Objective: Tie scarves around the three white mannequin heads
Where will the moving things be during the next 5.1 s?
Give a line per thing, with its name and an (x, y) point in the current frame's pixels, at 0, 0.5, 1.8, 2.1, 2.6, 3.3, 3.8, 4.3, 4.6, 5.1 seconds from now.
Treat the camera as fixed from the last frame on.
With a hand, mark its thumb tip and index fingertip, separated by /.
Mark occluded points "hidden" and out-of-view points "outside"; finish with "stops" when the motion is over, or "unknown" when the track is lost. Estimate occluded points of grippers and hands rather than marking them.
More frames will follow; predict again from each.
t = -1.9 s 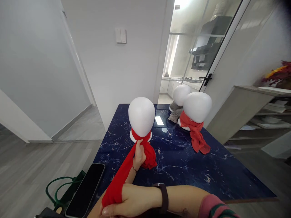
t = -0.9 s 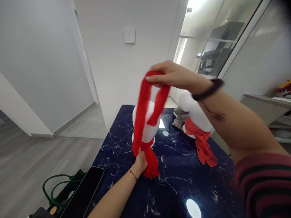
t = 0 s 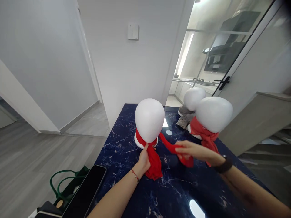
bright red scarf: (155, 153) (150, 157) (148, 166) (149, 160) (147, 159) (147, 156) (148, 158) (150, 159) stops
left hand: (149, 142)/(154, 147) (154, 147)/(156, 146) (144, 160)/(147, 162) (149, 168)/(147, 175) (141, 161)/(135, 152) (138, 154)/(145, 146) (145, 153)/(148, 144) (146, 153)/(146, 143) (146, 154)/(146, 142) (150, 155)/(147, 140)
right hand: (174, 147)/(177, 152) (141, 181)/(141, 178) (144, 179)/(140, 174) (149, 165)/(145, 160) (148, 174)/(143, 166) (146, 176)/(142, 177) (150, 169)/(147, 173) (151, 154)/(151, 149) (152, 153)/(150, 147) (151, 153)/(150, 145)

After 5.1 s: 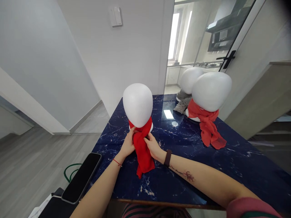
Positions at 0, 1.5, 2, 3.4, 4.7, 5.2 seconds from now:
bright red scarf: (142, 144) (142, 136) (141, 131) (139, 141) (139, 143) (141, 147)
left hand: (141, 141)/(138, 126) (136, 138)/(136, 133) (130, 134)/(130, 137) (135, 136)/(137, 133) (128, 133)/(130, 134) (126, 125)/(129, 123)
right hand: (142, 138)/(142, 131) (138, 141)/(139, 142) (149, 128)/(146, 130) (133, 161)/(137, 158) (135, 176)/(139, 175) (155, 131)/(152, 123)

